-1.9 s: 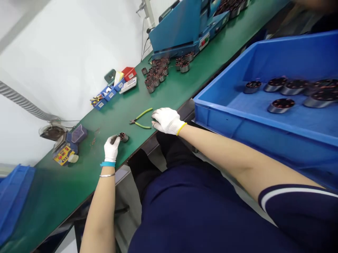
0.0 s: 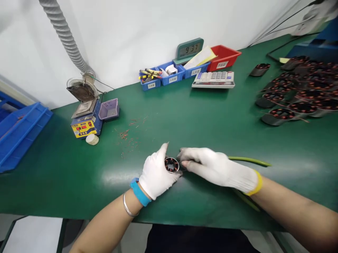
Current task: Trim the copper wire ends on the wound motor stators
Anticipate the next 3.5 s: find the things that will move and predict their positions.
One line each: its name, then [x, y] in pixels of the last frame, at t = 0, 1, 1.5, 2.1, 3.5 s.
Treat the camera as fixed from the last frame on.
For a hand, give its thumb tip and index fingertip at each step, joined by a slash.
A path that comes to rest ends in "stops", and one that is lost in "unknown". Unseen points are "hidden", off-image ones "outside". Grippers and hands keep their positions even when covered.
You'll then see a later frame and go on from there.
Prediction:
copper-wound motor stator: [172, 165] [181, 174] [179, 174] [178, 175] [181, 174]
left hand: [182, 171]/[169, 143] [189, 182]/[177, 142] [185, 181]/[172, 140] [183, 181]/[171, 141] [186, 183]/[175, 143]
right hand: [181, 159]/[178, 163] [175, 152]/[178, 156] [176, 151]/[179, 154] [173, 154]/[177, 156] [209, 193]/[200, 179]

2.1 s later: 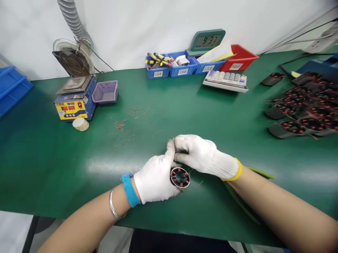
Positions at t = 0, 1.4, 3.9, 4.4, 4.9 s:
left hand: [184, 185]/[175, 138] [185, 186]/[180, 141] [178, 194]/[185, 172] [182, 189]/[172, 178] [183, 188]/[172, 179]
right hand: [174, 153]/[178, 156] [208, 199]/[199, 182] unknown

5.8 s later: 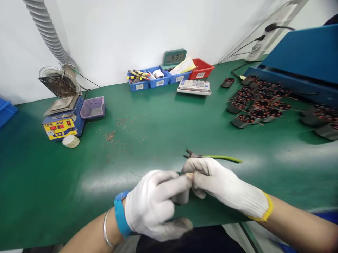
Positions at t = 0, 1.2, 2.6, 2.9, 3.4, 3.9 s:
copper-wound motor stator: [181, 191] [168, 183] [164, 178] [163, 178] [167, 176] [178, 176]
left hand: [181, 213]/[175, 212] [176, 192]/[162, 180] [169, 180]/[158, 174] [168, 181]/[159, 175] [160, 181]/[158, 182] [155, 167]/[150, 167]
right hand: [180, 179]/[189, 182] [195, 170]/[186, 158] [187, 168]/[182, 166] [191, 165]/[188, 169] [169, 179]/[161, 168] [187, 184]/[186, 164]

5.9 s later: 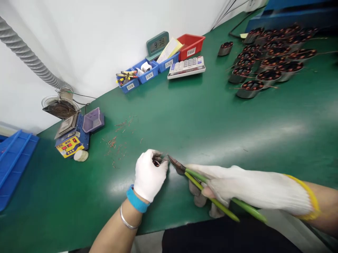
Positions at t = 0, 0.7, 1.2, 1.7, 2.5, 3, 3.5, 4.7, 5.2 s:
copper-wound motor stator: [157, 160] [158, 160] [158, 160] [154, 173] [158, 167] [159, 167] [154, 174] hidden hidden
green-handled wire cutters: [203, 184] [194, 176] [192, 174] [199, 175] [198, 186] [196, 183] [188, 167] [190, 162] [190, 162]
left hand: [163, 161]/[161, 158] [163, 161]/[161, 159] [164, 161]/[161, 160] [144, 177]/[156, 173] [159, 164]/[160, 172] [161, 165]/[163, 171] [131, 147]/[133, 146] [152, 152]/[150, 151] [156, 157]/[157, 153]
right hand: [200, 196]/[181, 180] [193, 189]/[180, 178] [187, 186]/[176, 173] [190, 183]/[185, 175] [194, 202]/[179, 183] [197, 196]/[182, 185] [188, 175]/[176, 158] [190, 103]/[197, 86] [150, 96]/[150, 90]

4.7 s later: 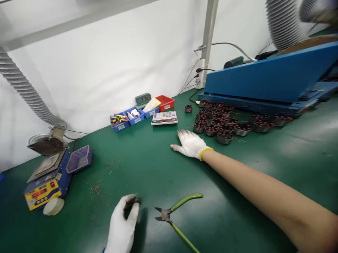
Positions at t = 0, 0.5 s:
left hand: [139, 201]/[137, 198] [143, 207]/[144, 200]
right hand: [172, 146]/[175, 133] [139, 137]/[139, 131]

